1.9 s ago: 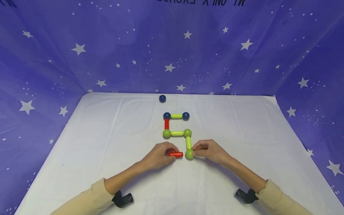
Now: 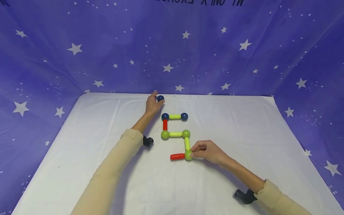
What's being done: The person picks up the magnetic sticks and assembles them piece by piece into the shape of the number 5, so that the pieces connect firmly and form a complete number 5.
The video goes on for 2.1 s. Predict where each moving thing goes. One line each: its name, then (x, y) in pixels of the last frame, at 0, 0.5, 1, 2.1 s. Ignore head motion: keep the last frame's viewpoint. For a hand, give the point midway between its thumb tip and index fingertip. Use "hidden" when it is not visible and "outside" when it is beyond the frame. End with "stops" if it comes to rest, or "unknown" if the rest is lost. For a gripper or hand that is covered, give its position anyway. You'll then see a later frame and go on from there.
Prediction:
dark blue magnetic ball: (161, 99) (159, 100) (154, 126) (165, 157)
left hand: (159, 96) (158, 99) (153, 126) (164, 159)

